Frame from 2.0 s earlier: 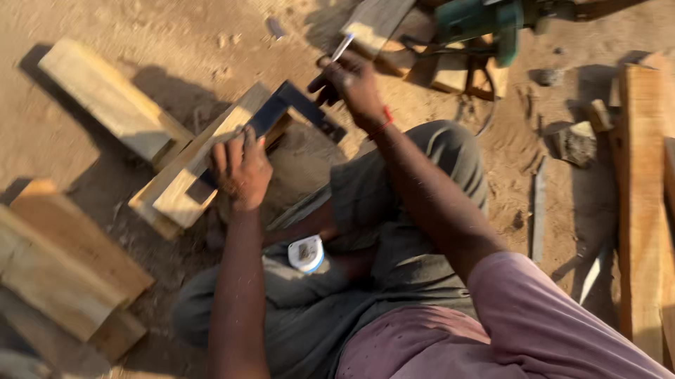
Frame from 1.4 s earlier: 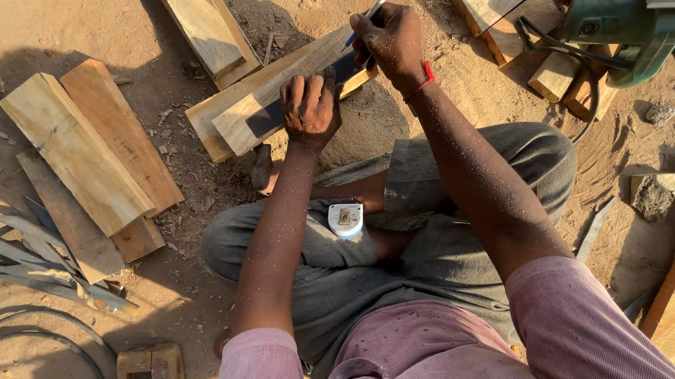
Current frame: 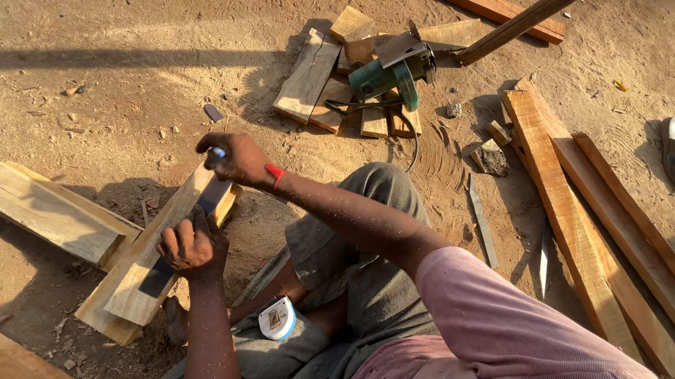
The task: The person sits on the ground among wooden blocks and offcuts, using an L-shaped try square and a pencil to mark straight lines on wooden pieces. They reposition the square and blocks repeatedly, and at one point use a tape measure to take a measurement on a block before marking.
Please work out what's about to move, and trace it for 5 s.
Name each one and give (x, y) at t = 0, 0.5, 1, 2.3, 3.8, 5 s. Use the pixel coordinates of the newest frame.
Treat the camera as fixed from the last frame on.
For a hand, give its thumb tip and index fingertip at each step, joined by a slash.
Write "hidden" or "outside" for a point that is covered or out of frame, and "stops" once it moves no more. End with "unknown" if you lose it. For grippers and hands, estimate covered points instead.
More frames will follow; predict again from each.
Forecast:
dark L-shaped try square: (211, 197) (213, 195) (199, 196) (195, 192) (200, 186) (223, 188)
blue and white pen: (216, 155) (267, 174) (261, 172) (265, 150) (227, 154) (279, 157)
left hand: (204, 214)/(201, 218) (207, 212)/(198, 210) (179, 215)/(173, 211) (175, 208)/(167, 205) (182, 196)/(178, 199) (194, 195)/(149, 193)
right hand: (206, 158)/(194, 148) (252, 179)/(255, 172) (246, 175)/(248, 168) (250, 140)/(253, 137) (217, 162)/(220, 164) (257, 170)/(262, 174)

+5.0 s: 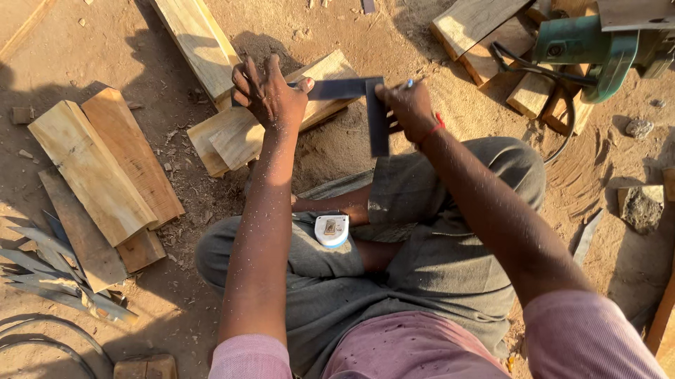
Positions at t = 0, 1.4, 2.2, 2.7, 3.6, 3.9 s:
dark L-shaped try square: (337, 89) (334, 72) (334, 77) (339, 68) (289, 103) (298, 104)
blue and white pen: (407, 85) (363, 46) (393, 58) (388, 83) (395, 72) (380, 77)
left hand: (309, 83)/(274, 60) (362, 81)/(308, 40) (360, 87)/(310, 43) (358, 86)/(319, 44) (281, 77)/(246, 76) (301, 83)/(275, 69)
right hand: (379, 88)/(380, 94) (347, 48)/(344, 48) (384, 73)/(383, 62) (371, 79)/(373, 77) (384, 48)/(365, 70) (364, 66)/(360, 68)

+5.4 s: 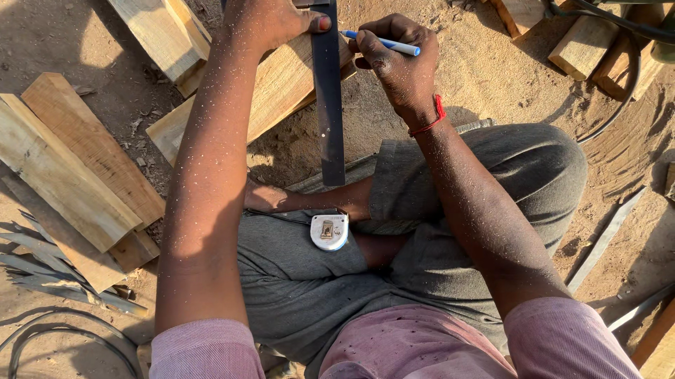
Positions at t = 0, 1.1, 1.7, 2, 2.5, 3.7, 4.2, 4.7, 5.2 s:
dark L-shaped try square: (326, 68) (329, 61) (350, 1) outside (372, 31) (370, 32) (372, 40) (374, 43) (384, 84)
blue and white pen: (382, 43) outside (393, 70) (388, 49) (417, 40) (401, 36) (404, 43) (412, 42) (431, 33)
pale narrow wooden block: (269, 93) (269, 93) (269, 93) (269, 93) (274, 102) (118, 63) stops
wide yellowish wooden block: (58, 174) (58, 174) hidden hidden hidden hidden hidden hidden (273, 90)
left hand: (325, 22)/(292, 4) (334, 20)/outside outside (277, 19)/outside (258, 141)/(226, 81) (175, 106)/(135, 108) unknown
right hand: (364, 35)/(362, 32) outside/(354, 11) (364, 70)/(346, 67) (373, 46)/(380, 26) (388, 75)/(396, 56) (378, 32)/(393, 34) (387, 47)/(398, 41) (394, 40)/(403, 33) (404, 20)/(403, 18)

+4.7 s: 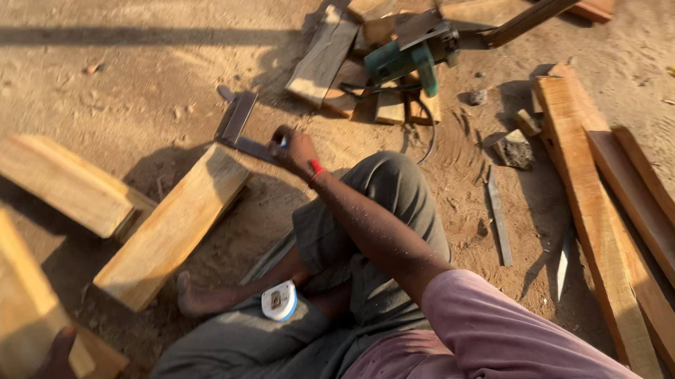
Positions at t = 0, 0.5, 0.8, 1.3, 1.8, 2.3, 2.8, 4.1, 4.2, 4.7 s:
dark L-shaped try square: (247, 146) (255, 162) stops
blue and white pen: (284, 141) (285, 129) (270, 144) (263, 144) (316, 111) (242, 201) (265, 91) (254, 129) stops
white and blue tape measure: (280, 301) (280, 301) (280, 301) (280, 301) (280, 301) (226, 263) (88, 270) (96, 290) stops
right hand: (270, 144)/(275, 138) (263, 129)/(265, 129) (255, 154)/(248, 147) (254, 158)/(240, 138) (299, 111)/(295, 100) (237, 216)/(224, 212) (242, 113)/(248, 104) (239, 144)/(237, 140) stops

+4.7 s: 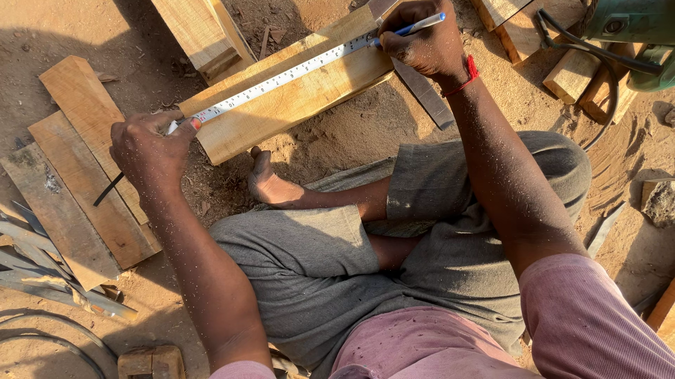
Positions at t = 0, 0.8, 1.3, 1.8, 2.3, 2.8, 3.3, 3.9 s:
dark L-shaped try square: (413, 82) (413, 82) (413, 82) (417, 59) (429, 55) outside (382, 48) (320, 78)
blue and white pen: (409, 28) (397, 37) hidden hidden hidden (447, 51) (388, 90) (388, 65)
white and blue tape measure: (172, 128) (171, 128) (231, 158) (341, 213) (351, 214) (349, 222) stops
left hand: (197, 130)/(177, 119) (198, 128)/(178, 119) (242, 144)/(234, 145) (365, 213)/(342, 191) (375, 216)/(350, 189) (328, 152)/(287, 128) unknown
right hand: (383, 43)/(383, 34) (366, 48)/(368, 40) (420, 67)/(424, 49) (409, 82)/(420, 72) (417, 81)/(430, 66) (426, 59)/(415, 41) (361, 97)/(350, 101) (370, 51)/(365, 39)

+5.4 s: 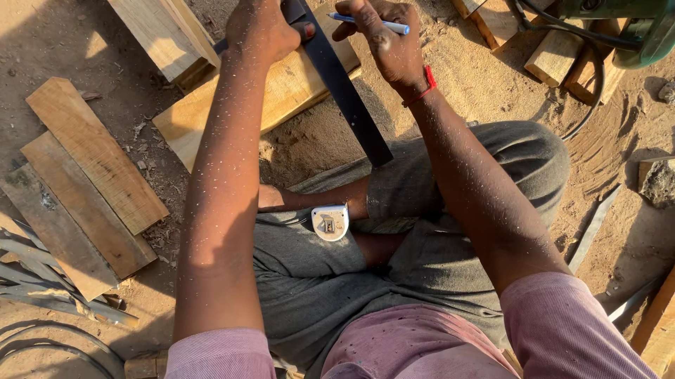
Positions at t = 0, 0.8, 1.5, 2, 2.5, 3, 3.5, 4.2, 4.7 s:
dark L-shaped try square: (329, 68) (312, 62) (314, 65) (288, 33) (117, 30) (265, 75) (317, 56) (309, 69) (309, 70)
blue and white pen: (371, 23) (344, 51) (317, 1) outside (432, 170) (345, 61) (376, 59) (380, 65) (381, 75)
left hand: (307, 32)/(282, 10) (305, 35)/(281, 17) (296, 34)/(282, 11) (267, 6)/(242, 8) (132, 43)/(153, 23) (320, 111)/(276, 30) (299, 102)/(286, 72) (281, 97)/(279, 92) (287, 99)/(278, 92)
right hand: (358, 14)/(345, 6) (322, 51)/(322, 36) (294, 6)/outside outside unknown

